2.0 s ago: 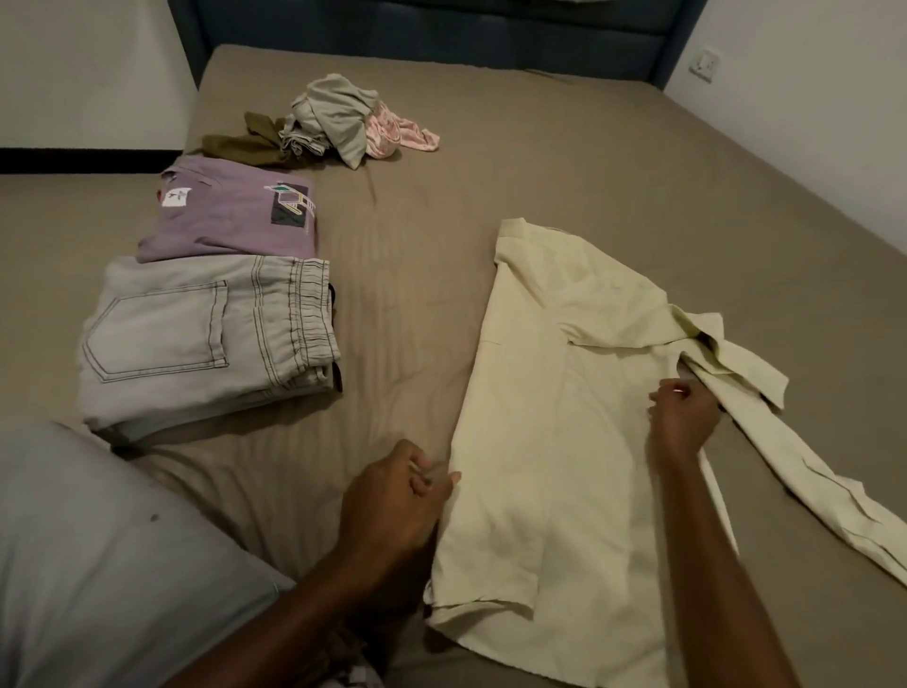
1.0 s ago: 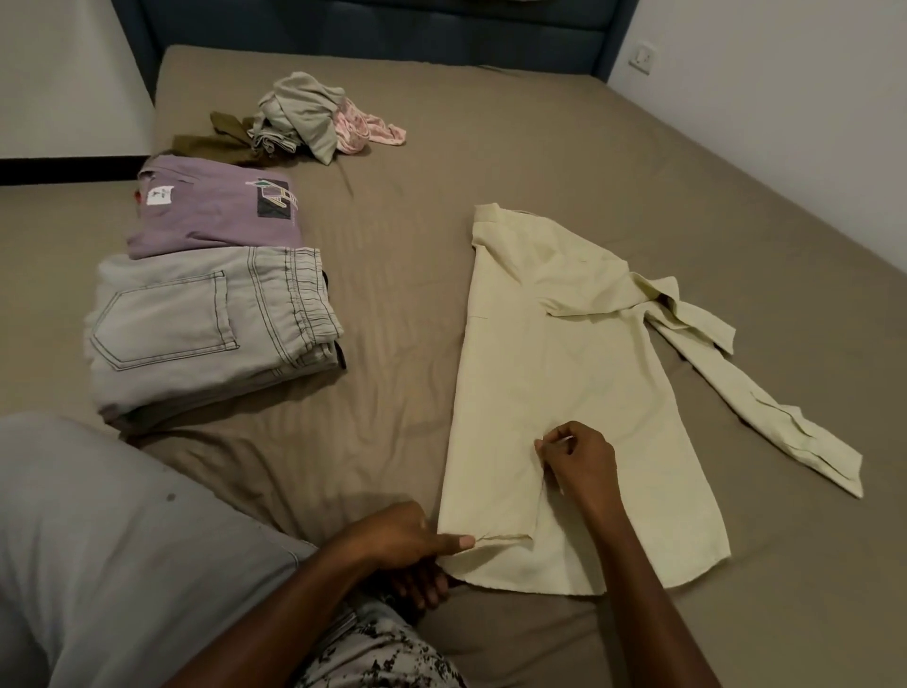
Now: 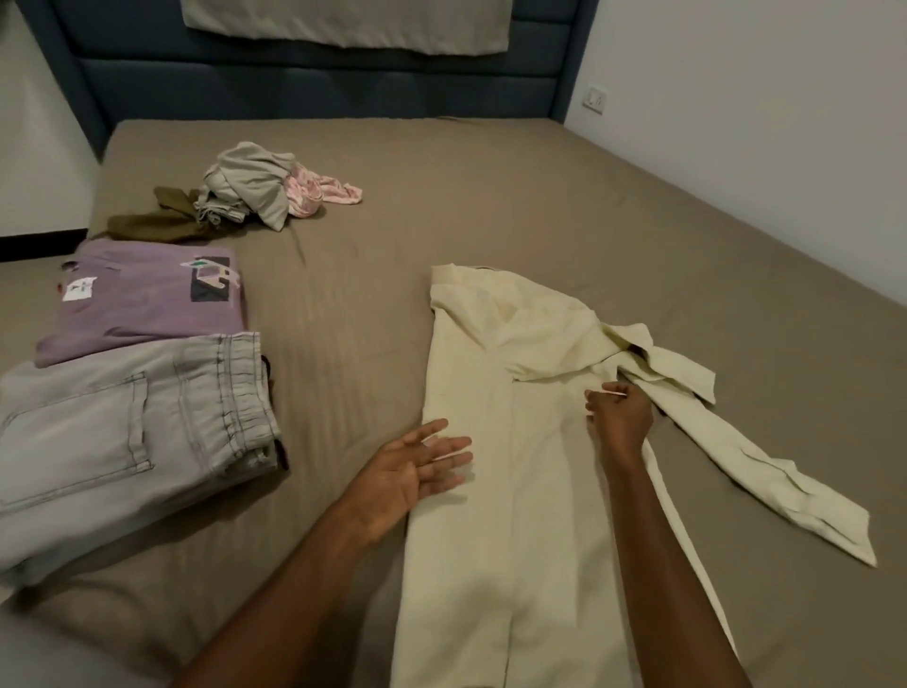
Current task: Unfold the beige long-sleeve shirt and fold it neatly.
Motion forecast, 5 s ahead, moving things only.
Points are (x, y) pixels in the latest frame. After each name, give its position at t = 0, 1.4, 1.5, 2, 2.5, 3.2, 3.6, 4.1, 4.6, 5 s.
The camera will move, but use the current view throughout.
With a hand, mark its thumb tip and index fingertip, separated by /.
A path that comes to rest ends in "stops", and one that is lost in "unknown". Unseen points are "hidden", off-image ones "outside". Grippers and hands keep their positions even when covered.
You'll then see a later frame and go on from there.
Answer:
beige long-sleeve shirt: (531, 468) (525, 455) (530, 461) (524, 465) (539, 431) (508, 424) (509, 407) (520, 404) (510, 393) (496, 391)
left hand: (438, 447)/(448, 431) (457, 414)/(476, 440) (464, 449)/(469, 438) (438, 496)/(440, 476) (434, 469)/(437, 490) (434, 507)/(439, 499) (437, 481)/(438, 490) (452, 373)/(438, 377) (447, 373)/(442, 377) (446, 377)/(440, 370)
right hand: (585, 394)/(599, 391) (519, 539)/(511, 546) (511, 586)/(506, 600) (535, 541)/(510, 533) (449, 308)/(475, 308) (453, 300)/(475, 288) (483, 282)/(489, 291) (458, 279)/(464, 282) (453, 265)/(470, 266) (459, 293)/(466, 296)

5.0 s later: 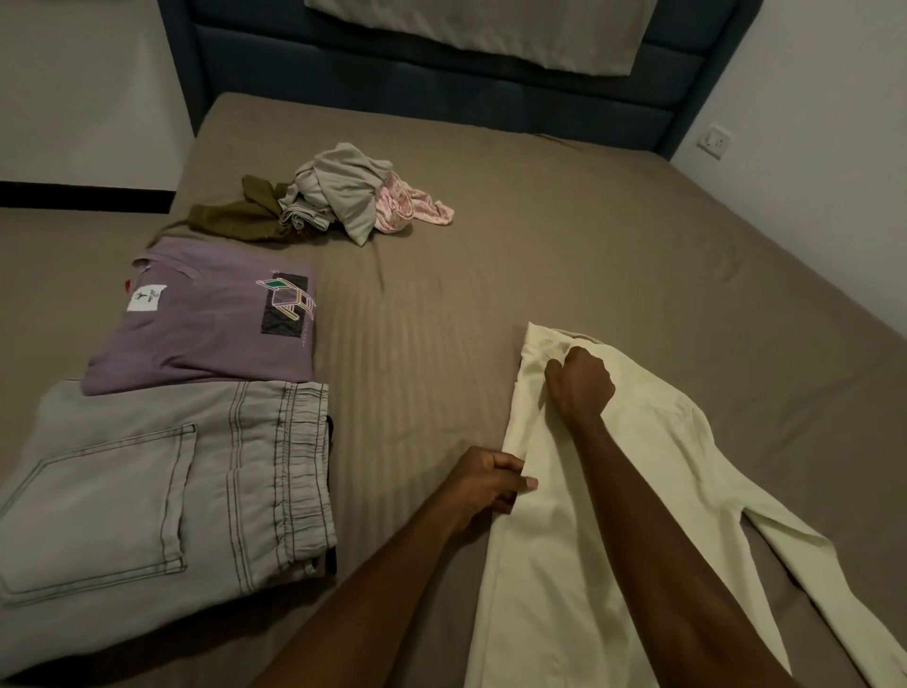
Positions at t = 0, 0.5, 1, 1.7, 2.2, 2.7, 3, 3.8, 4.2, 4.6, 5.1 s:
beige long-sleeve shirt: (581, 496) (630, 492) (636, 553) outside outside (631, 636) (655, 687) (657, 670) (609, 631) (620, 637) (585, 624)
left hand: (539, 488)/(532, 475) (533, 527)/(522, 533) (516, 677)/(495, 663) outside outside (588, 640)/(571, 635) (653, 613)/(635, 644) (698, 640)/(679, 603) (524, 490)/(544, 492) (514, 366)/(527, 348) (388, 377)/(394, 393)
right hand: (561, 370)/(568, 376) (515, 400)/(522, 381) (524, 418)/(548, 398) (550, 684)/(582, 624) outside outside (816, 649)/(812, 625) (734, 683)/(731, 661) outside outside outside

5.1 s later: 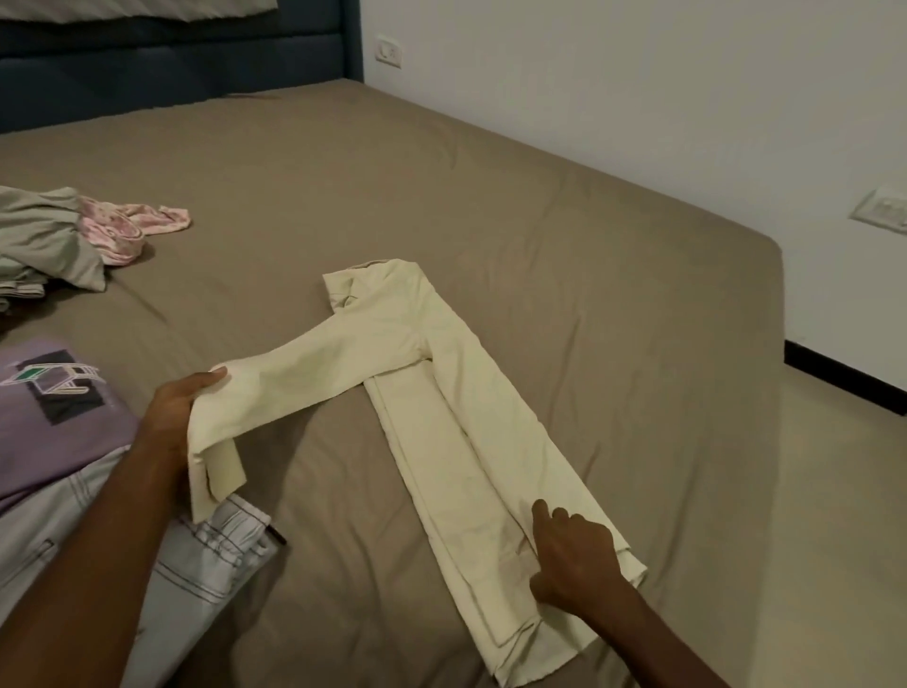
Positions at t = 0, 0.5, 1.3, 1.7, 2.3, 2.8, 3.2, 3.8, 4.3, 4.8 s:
beige long-sleeve shirt: (468, 433) (462, 444) (470, 447) (478, 450) (443, 368) (443, 384) (475, 481) (479, 493) (472, 459) (445, 377)
left hand: (226, 378)/(241, 389) (303, 408)/(282, 365) (422, 539)/(428, 489) (490, 602)/(489, 525) (421, 402)/(427, 403) (425, 472)/(433, 484) (448, 617)/(445, 643) (409, 626)/(415, 554) (405, 538)/(405, 529) (403, 400)/(402, 403)
right hand: (552, 568)/(545, 519) (542, 552)/(544, 529) (566, 591)/(557, 541) (606, 524)/(578, 484) (510, 380)/(493, 392) (505, 429)/(497, 431) (552, 554)/(538, 551) (606, 564)/(584, 515) (545, 530)/(526, 483) (481, 365)/(478, 360)

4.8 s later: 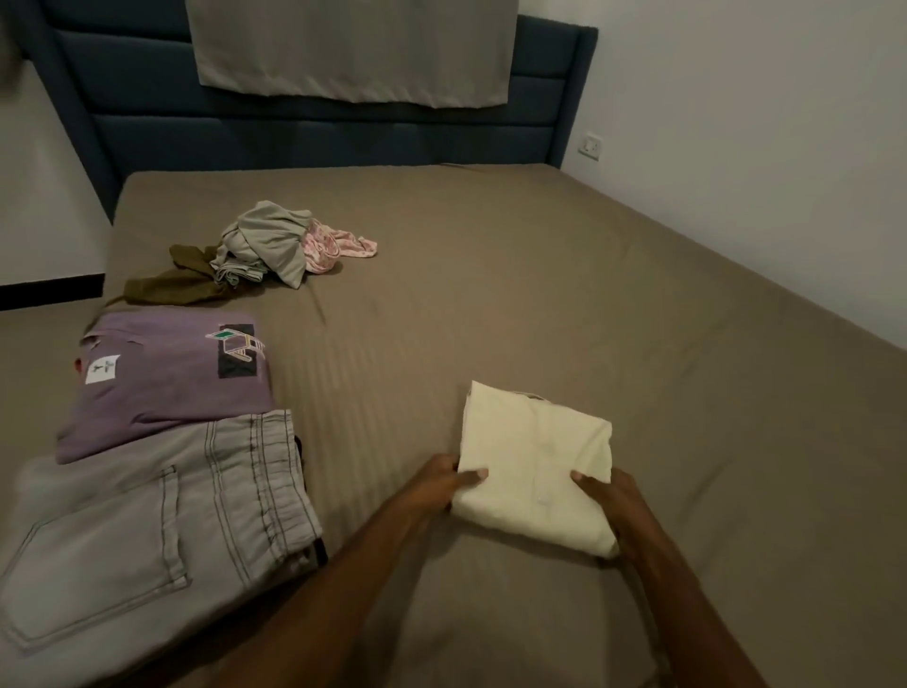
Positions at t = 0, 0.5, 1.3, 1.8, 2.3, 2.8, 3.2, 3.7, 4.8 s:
beige long-sleeve shirt: (536, 465) (524, 461) (491, 490) (503, 576) (494, 573) (500, 578) (508, 568) (273, 418) (147, 358)
left hand: (483, 471)/(483, 474) (478, 465)/(466, 490) (399, 495)/(395, 510) (419, 518)/(419, 527) (400, 539)/(403, 569) (427, 557)/(435, 566) (444, 547)/(442, 532) (214, 419)/(218, 407) (160, 340)/(161, 334)
right hand: (580, 469)/(579, 462) (586, 470)/(599, 467) (516, 464)/(503, 453) (574, 554)/(586, 560) (508, 561)/(509, 515) (577, 530)/(589, 552) (582, 517)/(581, 529) (382, 384)/(375, 382) (177, 345)/(196, 325)

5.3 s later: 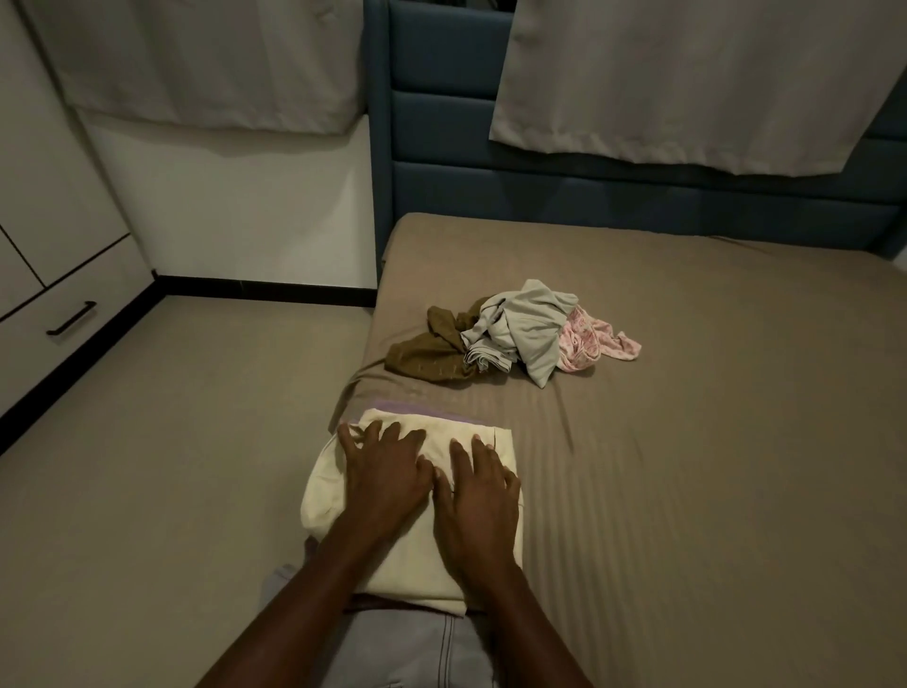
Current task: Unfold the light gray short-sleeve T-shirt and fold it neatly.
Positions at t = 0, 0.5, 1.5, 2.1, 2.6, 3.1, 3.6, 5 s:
light gray short-sleeve T-shirt: (522, 329) (516, 322) (740, 471) outside outside outside hidden outside
left hand: (419, 460)/(417, 448) (478, 431)/(469, 425) (703, 500)/(664, 447) outside outside/(717, 651) outside unknown
right hand: (448, 469)/(456, 446) (519, 347)/(534, 327) (864, 427)/(841, 421) unknown

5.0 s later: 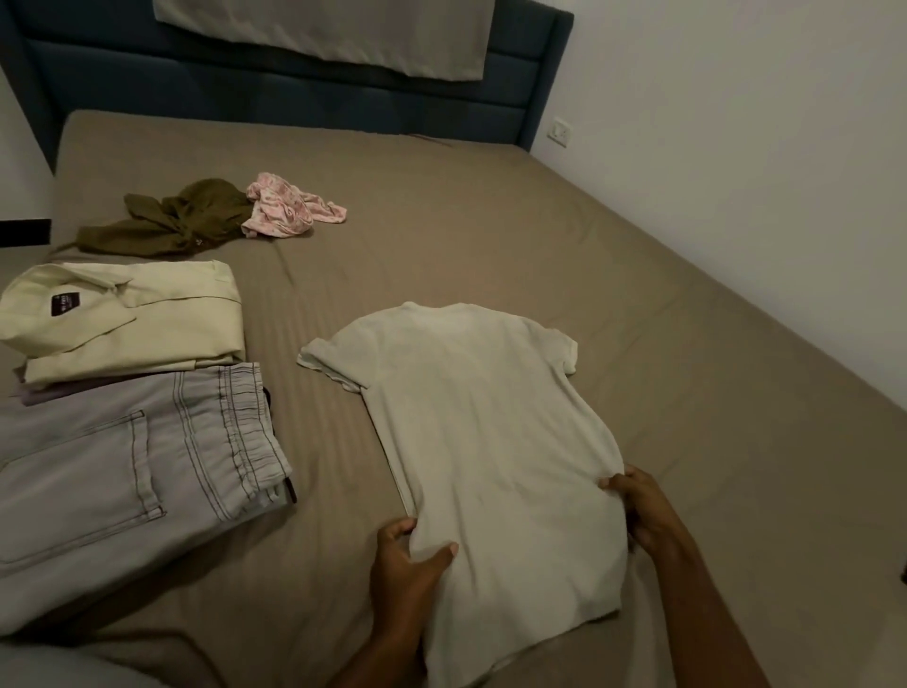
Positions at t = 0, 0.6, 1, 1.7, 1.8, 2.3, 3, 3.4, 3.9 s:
light gray short-sleeve T-shirt: (496, 461) (482, 481) (485, 494) (485, 497) (485, 497) (485, 497) (499, 474) (499, 475) (538, 473)
left hand: (459, 553)/(416, 530) (443, 625)/(431, 595) (431, 673)/(416, 656) (429, 627)/(402, 664) (404, 578)/(389, 608) (377, 433)/(338, 425) (324, 376)/(324, 373) (349, 361)/(343, 362) (418, 290)/(406, 302)
right hand: (599, 487)/(592, 468) (646, 556)/(650, 546) (657, 579)/(686, 596) (635, 594)/(637, 574) (552, 597)/(549, 573) outside/(428, 596) outside/(415, 619) outside/(418, 615) (534, 592)/(537, 591)

